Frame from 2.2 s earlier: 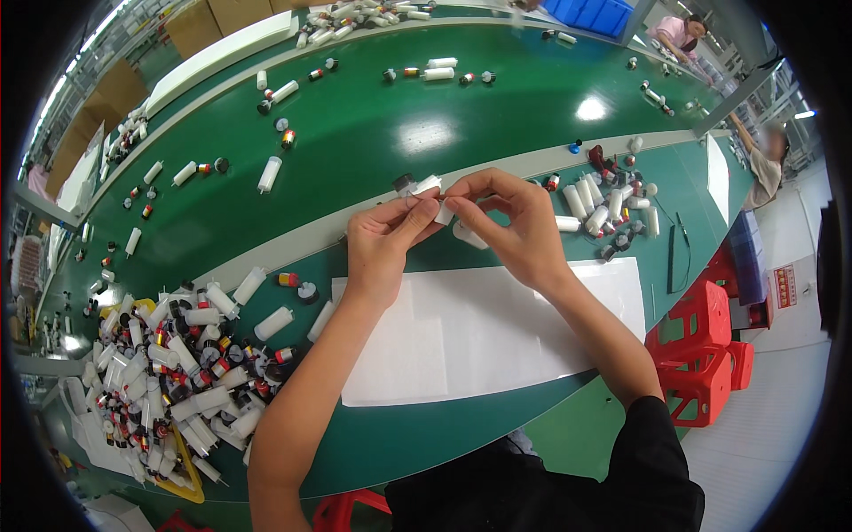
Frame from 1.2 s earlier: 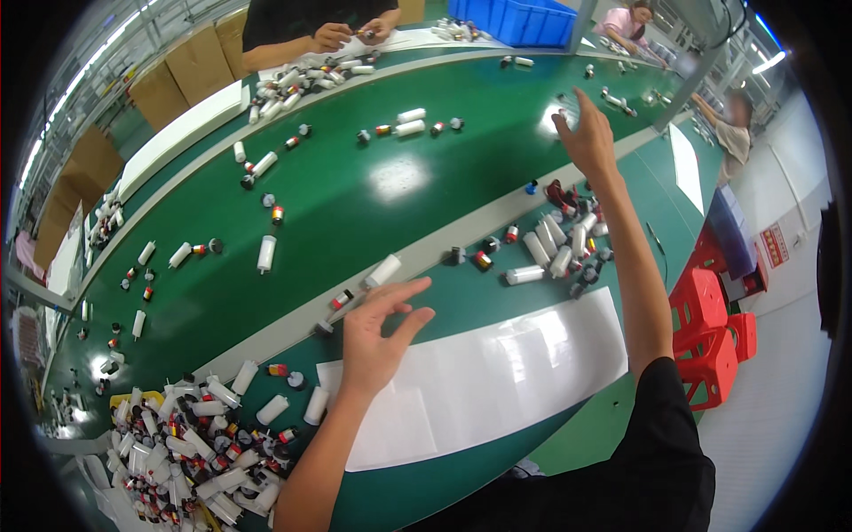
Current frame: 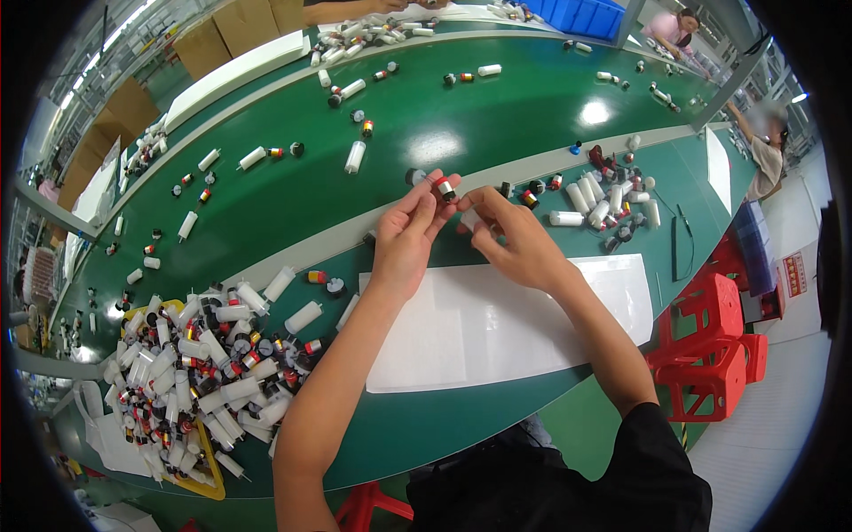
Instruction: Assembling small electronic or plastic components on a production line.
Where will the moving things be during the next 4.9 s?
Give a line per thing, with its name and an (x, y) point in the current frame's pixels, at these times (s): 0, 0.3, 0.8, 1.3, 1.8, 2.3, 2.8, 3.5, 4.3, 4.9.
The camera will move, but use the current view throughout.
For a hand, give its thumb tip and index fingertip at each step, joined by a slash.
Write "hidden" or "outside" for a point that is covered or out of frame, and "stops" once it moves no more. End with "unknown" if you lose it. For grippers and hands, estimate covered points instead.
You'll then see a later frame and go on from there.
wired component with white cylinder, red coil and black cap: (445, 190) (446, 200) (457, 207) (453, 210) (461, 210) (463, 211) (463, 204) (582, 104) hidden hidden
wired component with white cylinder, red coil and black cap: (466, 77) (466, 77) (466, 77) (466, 77) (466, 77) (466, 77) (466, 77) (466, 77) (566, 84) (448, 216)
small white sticker: hidden hidden hidden hidden (446, 319) (484, 231) hidden hidden hidden hidden
left hand: (429, 189)/(442, 170) (439, 202)/(438, 183) (456, 213)/(453, 190) (446, 203)/(449, 193) (456, 205)/(459, 195) (453, 204)/(459, 193) (462, 211)/(459, 193) (470, 246)/(470, 224) (427, 203)/(438, 195) (435, 203)/(447, 192)
right hand: (467, 234)/(470, 207) (470, 219)/(478, 206) (476, 213)/(485, 210) (479, 260)/(482, 231) (462, 321)/(464, 314) (496, 226)/(495, 216) (476, 200)/(477, 199) (580, 113)/(579, 105) (577, 53)/(548, 73) (453, 227)/(454, 198)

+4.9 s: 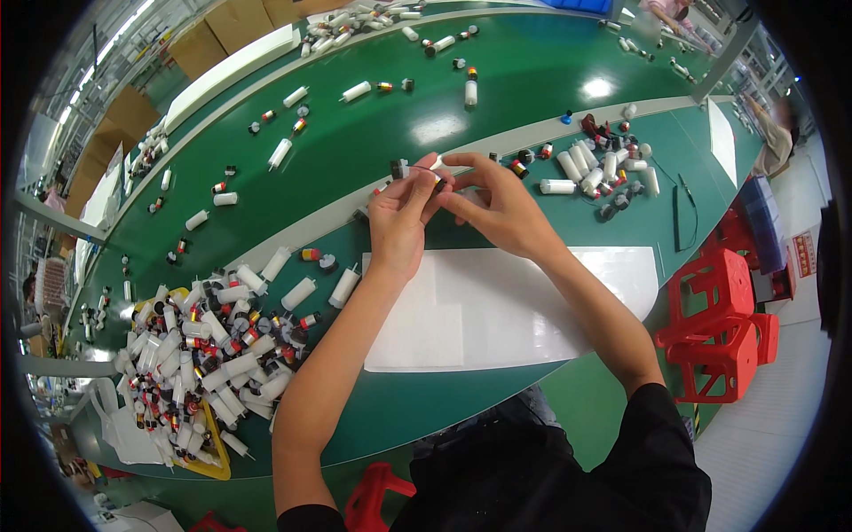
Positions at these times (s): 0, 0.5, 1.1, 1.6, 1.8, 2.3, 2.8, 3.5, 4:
wired component with white cylinder, red coil and black cap: (438, 184) (438, 180) (428, 180) (424, 186) (424, 188) (415, 192) (418, 188) (419, 183) (446, 210)
small white sticker: hidden hidden hidden hidden hidden (442, 309) (462, 283) (433, 196) (452, 218)
left hand: (427, 173)/(439, 163) (436, 181)/(438, 162) (412, 173)/(429, 164) (423, 181)/(428, 165) (416, 179)/(419, 170) (423, 175)/(425, 167) (420, 177)/(423, 167) (421, 184)/(422, 170) (447, 223)/(438, 185)
right hand: (446, 196)/(446, 168) (454, 182)/(462, 180) (444, 196)/(451, 186) (447, 201)/(445, 186) (456, 203)/(454, 183) (450, 329)/(448, 317) (480, 281)/(475, 278) (439, 178)/(445, 174) (455, 204)/(443, 232)

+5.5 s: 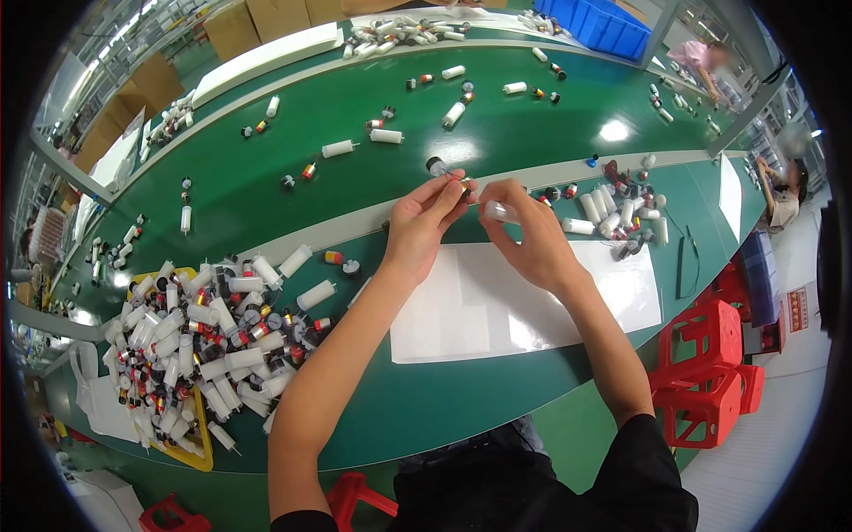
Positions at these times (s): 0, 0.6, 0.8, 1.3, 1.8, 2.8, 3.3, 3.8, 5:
wired component with white cylinder, red coil and black cap: (465, 190) (483, 194) (482, 201) (482, 203) (471, 203) (468, 205) (472, 206) (465, 208) (518, 217)
glossy white label sheet: (522, 301) (522, 301) (522, 301) (522, 301) (522, 301) (505, 294) (515, 299) (510, 295) (540, 303)
left hand: (453, 178)/(465, 173) (480, 200)/(481, 182) (471, 198)/(477, 193) (467, 196)/(480, 194) (464, 188)/(471, 188) (465, 187)/(473, 185) (469, 186)/(477, 187) (473, 191)/(481, 191) (480, 247)/(486, 222)
right hand: (482, 219)/(483, 204) (494, 220)/(496, 208) (488, 226)/(489, 214) (490, 221)/(496, 213) (501, 218)/(505, 198) (530, 269)/(527, 267) (513, 289)/(509, 275) (527, 263)/(529, 261) (493, 242)/(474, 241)

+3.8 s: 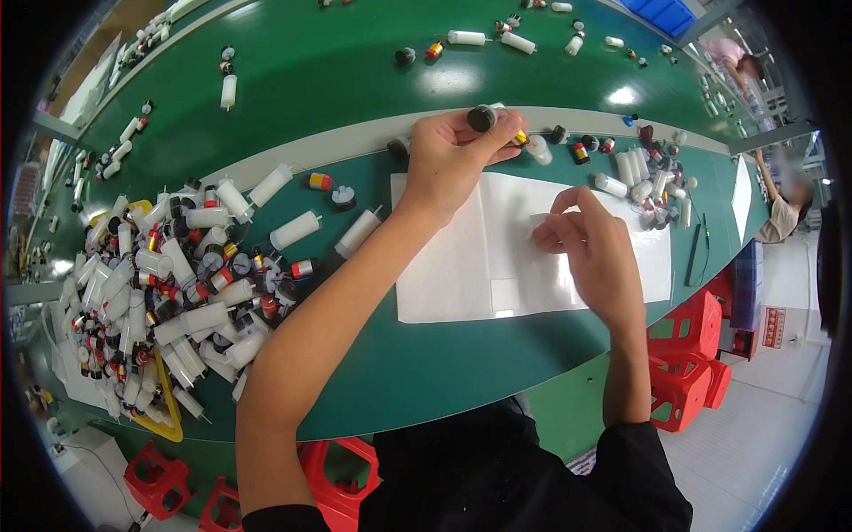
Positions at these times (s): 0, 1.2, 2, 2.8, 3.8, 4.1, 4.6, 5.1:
wired component with white cylinder, red coil and black cap: (518, 136) (519, 173) hidden hidden hidden hidden hidden hidden
wired component with white cylinder, red coil and black cap: (631, 53) (631, 53) hidden (567, 128) (569, 138) (572, 146) (572, 153) (573, 156)
glossy white label sheet: (532, 247) (558, 261) stops
left hand: (514, 118)/(521, 121) (510, 186)/(521, 158) (573, 224)/(585, 186) (532, 123)/(543, 115) (550, 146)/(549, 122) (550, 146)/(552, 134) (551, 158)/(552, 148) (548, 145)/(553, 142)
right hand: (562, 215)/(563, 214) (537, 184)/(506, 179) (664, 64)/(666, 55) (560, 169)/(568, 161) (568, 159)/(571, 147) (560, 166)/(564, 158) (556, 178)/(570, 174) (563, 176)/(569, 169)

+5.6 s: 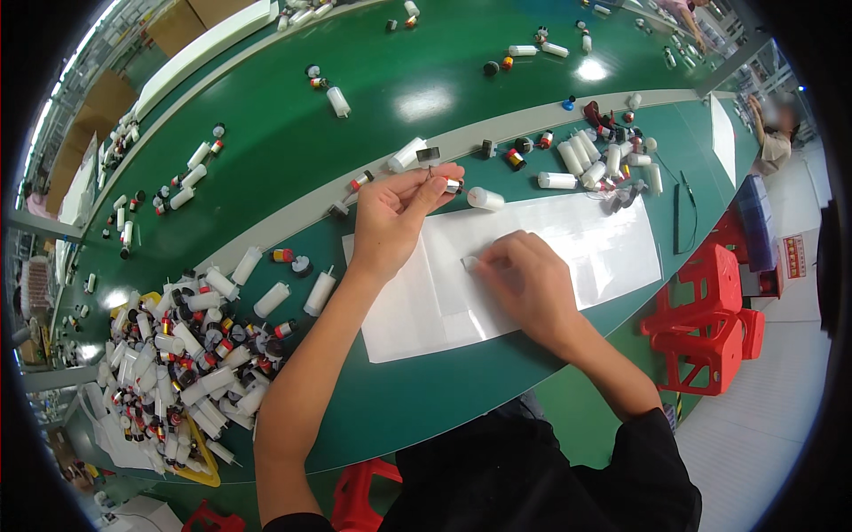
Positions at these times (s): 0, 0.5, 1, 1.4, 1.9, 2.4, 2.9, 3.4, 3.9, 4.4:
wired component with white cylinder, red coil and black cap: (453, 186) (450, 192) (450, 199) (527, 147) hidden hidden hidden hidden hidden hidden
wired component with white cylinder, red coil and black cap: (586, 33) (586, 33) (586, 33) (586, 33) (549, 39) (451, 68) (411, 156) (436, 164) (438, 180) (443, 180)
small white sticker: (471, 263) (459, 205) (504, 169) (536, 145) hidden hidden hidden hidden hidden hidden
left hand: (442, 176)/(455, 165) (446, 190)/(456, 179) (457, 217)/(456, 179) (451, 203)/(454, 174) (448, 209)/(460, 197) (454, 180)/(462, 159) (410, 158)/(414, 136) (436, 170)/(433, 144) (430, 174)/(443, 162) (435, 173)/(444, 160)
right hand: (487, 268)/(492, 256) (474, 202)/(474, 192) (471, 197)/(472, 179) (533, 155)/(521, 154) (597, 55)/(605, 49) (524, 51)/(495, 45) (440, 191)/(452, 168) (460, 176)/(464, 163) (457, 182)/(460, 171) (479, 307)/(473, 283)

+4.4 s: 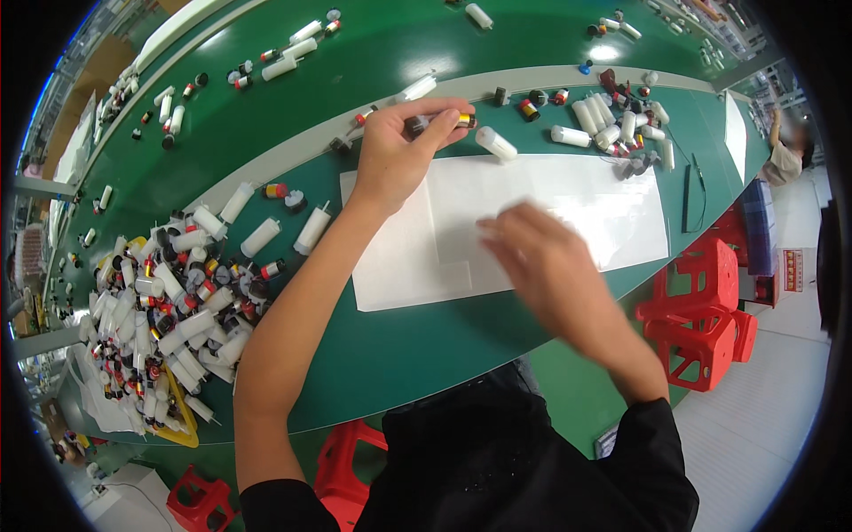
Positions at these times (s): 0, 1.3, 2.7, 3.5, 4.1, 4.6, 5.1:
wired component with white cylinder, red coil and black cap: (463, 120) (467, 135) (608, 81) (657, 40) hidden hidden hidden
wired component with white cylinder, red coil and black cap: (602, 29) (602, 29) (602, 29) (602, 29) outside outside outside
small white sticker: hidden (476, 148) (607, 82) hidden hidden hidden hidden
left hand: (455, 110)/(466, 101) (472, 127)/(480, 108) (462, 167)/(478, 139) (463, 171)/(478, 137) (436, 168)/(443, 121) (457, 164)/(472, 132) (473, 155)/(481, 135)
right hand: (492, 253)/(488, 226) (494, 143)/(490, 133) (606, 85)/(596, 95) (657, 50)/(661, 49) (653, 41)/(660, 39) (582, 6)/(600, 31) (598, 20)/(605, 18)

